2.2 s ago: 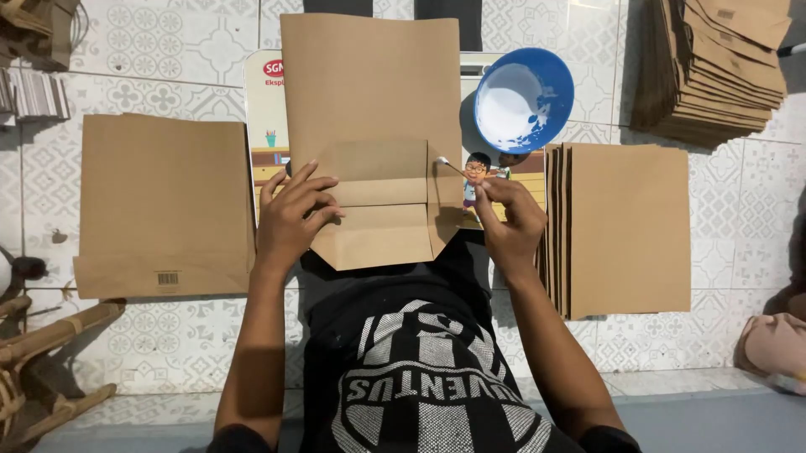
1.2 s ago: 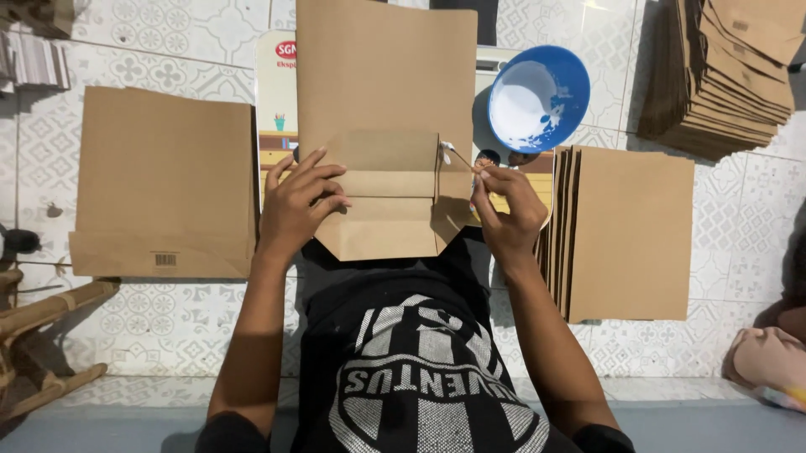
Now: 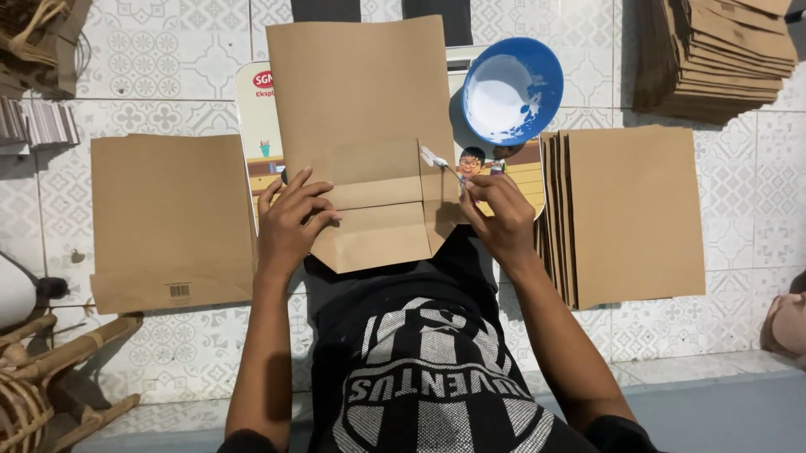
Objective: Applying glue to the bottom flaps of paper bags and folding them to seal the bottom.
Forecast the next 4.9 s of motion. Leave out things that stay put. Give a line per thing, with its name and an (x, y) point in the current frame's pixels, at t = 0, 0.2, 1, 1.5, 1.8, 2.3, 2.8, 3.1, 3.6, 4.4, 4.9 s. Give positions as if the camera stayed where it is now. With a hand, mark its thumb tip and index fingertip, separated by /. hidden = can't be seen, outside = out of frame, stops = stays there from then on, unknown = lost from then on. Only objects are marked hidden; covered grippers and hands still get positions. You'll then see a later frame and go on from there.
brown paper bag with folded bottom flaps: (361, 143) (363, 144) (360, 145) (363, 140) (358, 128) (364, 137) (360, 134) (363, 138) (366, 142) (367, 137) (381, 122)
thin glue applicator stick: (453, 172) (470, 185) (457, 174) (435, 159) (447, 155) (439, 154) (448, 172) (452, 171) (443, 173) (468, 182) (393, 177)
left hand: (345, 213)/(332, 213) (346, 214)/(332, 214) (344, 211)/(331, 211) (339, 211)/(328, 206) (342, 203)/(328, 200) (336, 205)/(326, 203) (340, 200)/(328, 200) (341, 203)/(331, 203) (343, 209)/(333, 207) (320, 192)/(334, 190) (322, 182)/(308, 169)
right hand: (466, 185)/(467, 189) (483, 196)/(484, 202) (464, 181)/(466, 186) (447, 171)/(451, 171) (465, 173)/(467, 176) (455, 169)/(460, 169) (455, 185)/(458, 190) (462, 186)/(464, 190) (452, 186)/(452, 189) (485, 196)/(488, 200) (424, 187)/(430, 187)

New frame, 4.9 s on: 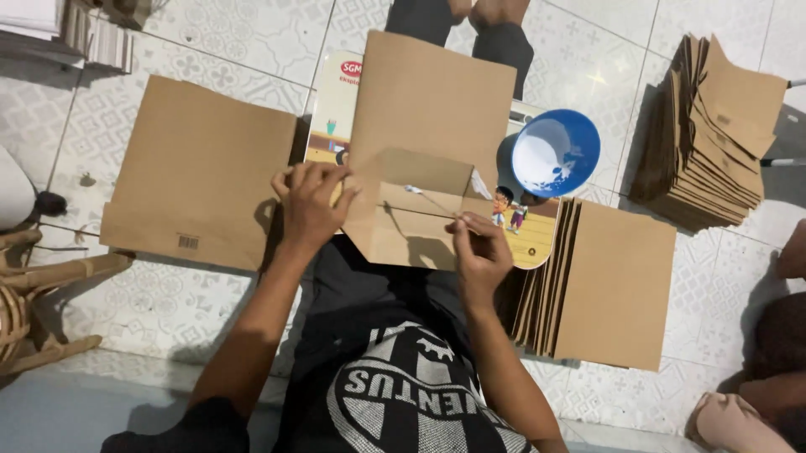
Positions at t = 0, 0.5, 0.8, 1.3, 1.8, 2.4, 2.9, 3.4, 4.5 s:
thin glue applicator stick: (433, 203) (393, 180) (399, 170) (380, 181) (376, 188) (404, 176) (388, 189) (375, 199) (401, 177)
left hand: (357, 188)/(350, 172) (365, 189)/(353, 173) (365, 188)/(350, 172) (370, 198)/(345, 165) stops
right hand: (458, 220)/(465, 221) (405, 194)/(409, 190) (408, 189)/(410, 188) (393, 197)/(394, 200) (385, 204)/(387, 212) (412, 192)/(413, 198) (396, 208)/(400, 210) (387, 214)/(394, 217) (413, 195)/(413, 202)

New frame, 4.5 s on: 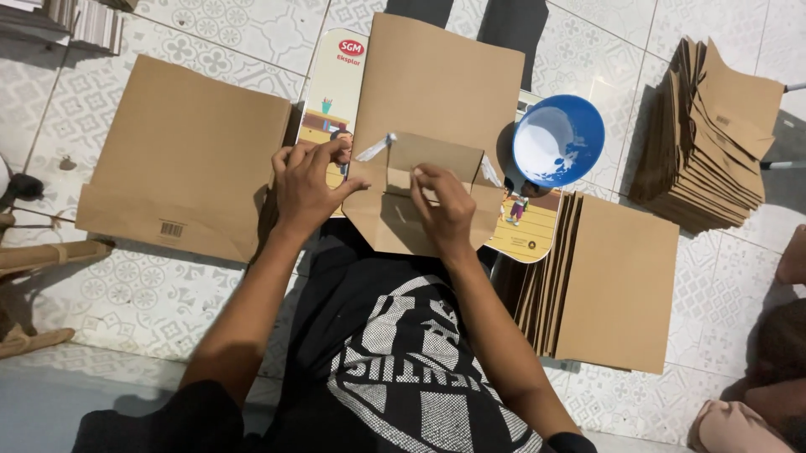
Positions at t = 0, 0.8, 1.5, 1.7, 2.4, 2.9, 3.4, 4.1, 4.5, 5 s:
thin glue applicator stick: (403, 155) (500, 205) (504, 247) (511, 243) (576, 223) (542, 181) (534, 185) stops
left hand: (372, 183)/(347, 145) (370, 181)/(357, 157) (441, 230)/(447, 199) (441, 228)/(447, 198) (371, 160)/(367, 122) (367, 169)/(360, 131) (364, 172)/(361, 134) (362, 170)/(356, 152) (364, 173)/(356, 163) (360, 165)/(351, 162)
right hand: (414, 173)/(415, 180) (530, 229)/(532, 237) (532, 261)/(538, 269) (540, 258)/(544, 267) (604, 237)/(604, 244) (560, 189)/(575, 187) (501, 204)/(520, 185) (465, 213)/(482, 187) (395, 173)/(400, 156) (358, 162)/(367, 121)

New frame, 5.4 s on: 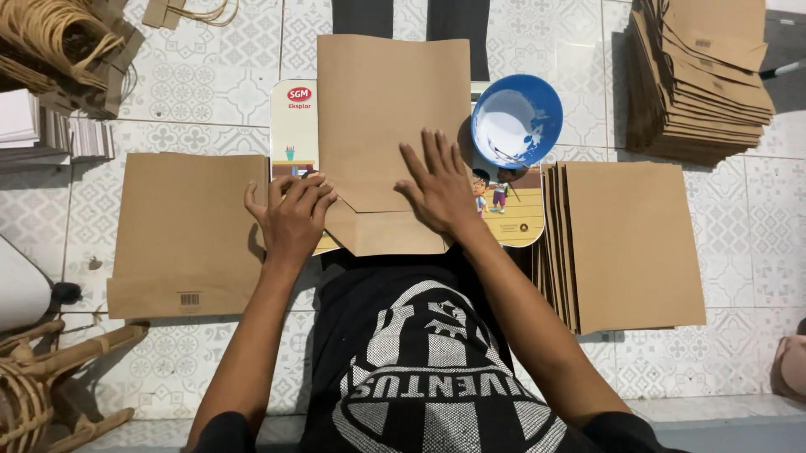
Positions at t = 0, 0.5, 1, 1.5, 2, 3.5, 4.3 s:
left hand: (333, 189)/(328, 191) (412, 167)/(408, 151) (384, 160)/(384, 139) (341, 194)/(322, 167) (346, 200)/(326, 183) (358, 214)/(337, 190) (360, 223)/(352, 217)
right hand: (396, 181)/(403, 144) (403, 186)/(409, 147) (410, 181)/(407, 149) (408, 179)/(408, 147) (433, 205)/(460, 174) (438, 210)/(464, 179) (436, 217)/(437, 206)

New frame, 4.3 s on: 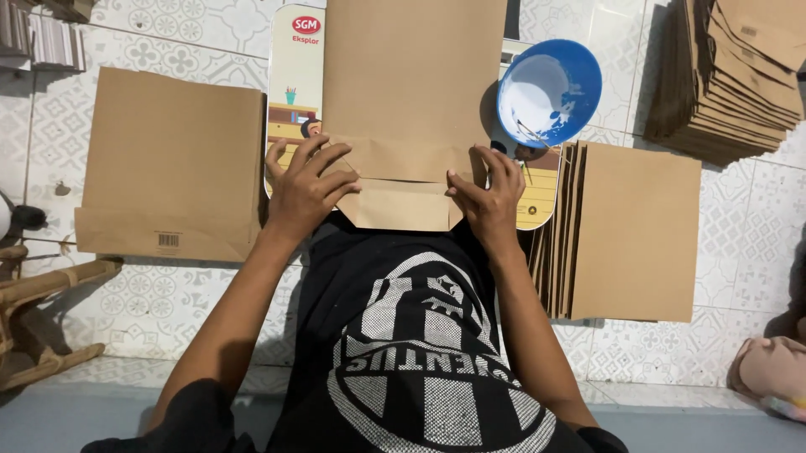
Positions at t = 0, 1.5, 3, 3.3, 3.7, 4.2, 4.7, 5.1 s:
brown paper bag with folded bottom flaps: (409, 111) (382, 94) (370, 80) (370, 81) (366, 79) (371, 80) stops
thin glue applicator stick: (526, 141) (475, 181) (548, 133) (563, 129) (559, 133) (545, 136) (541, 133) (486, 179)
left hand: (362, 182)/(353, 174) (349, 177)/(339, 150) (338, 190)/(338, 193) (359, 213)/(336, 189) (364, 217)/(363, 176) (401, 210)/(398, 171) (410, 206)/(402, 170) (409, 205)/(400, 172)
right hand: (443, 186)/(446, 174) (488, 182)/(490, 171) (581, 151)/(590, 144) (595, 154)/(599, 155) (592, 162)/(589, 162) (587, 162)/(578, 169) (585, 163)/(576, 175) (528, 194)/(528, 210)

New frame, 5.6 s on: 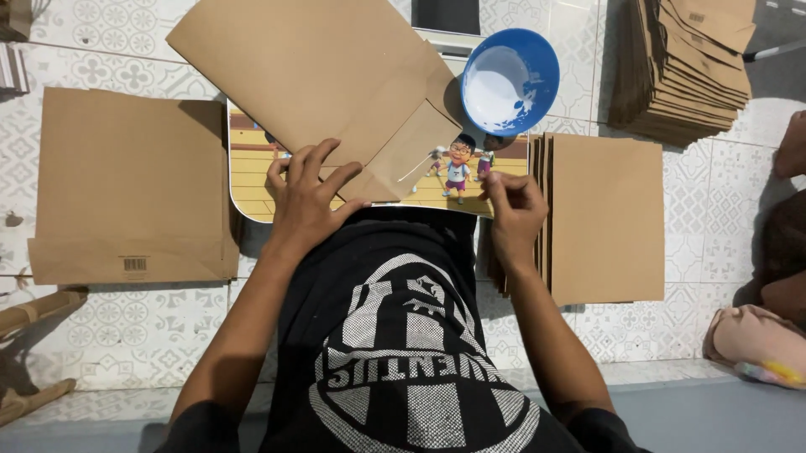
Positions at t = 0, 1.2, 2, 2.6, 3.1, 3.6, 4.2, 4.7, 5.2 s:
thin glue applicator stick: (461, 164) (462, 168) (392, 204) (428, 176) (452, 152) (406, 199) (406, 197) (444, 171) (450, 161)
left hand: (368, 203)/(357, 169) (346, 197)/(347, 171) (354, 198)/(344, 170) (354, 197)/(350, 171) (354, 200)/(350, 172) (359, 203)/(351, 169) stops
right hand: (491, 174)/(494, 186) (475, 183)/(481, 186) (407, 220)/(404, 213) (442, 190)/(444, 188) (464, 168)/(463, 165) (425, 215)/(424, 211) (422, 213)/(421, 209) (459, 183)/(456, 181) (465, 178)/(462, 175)

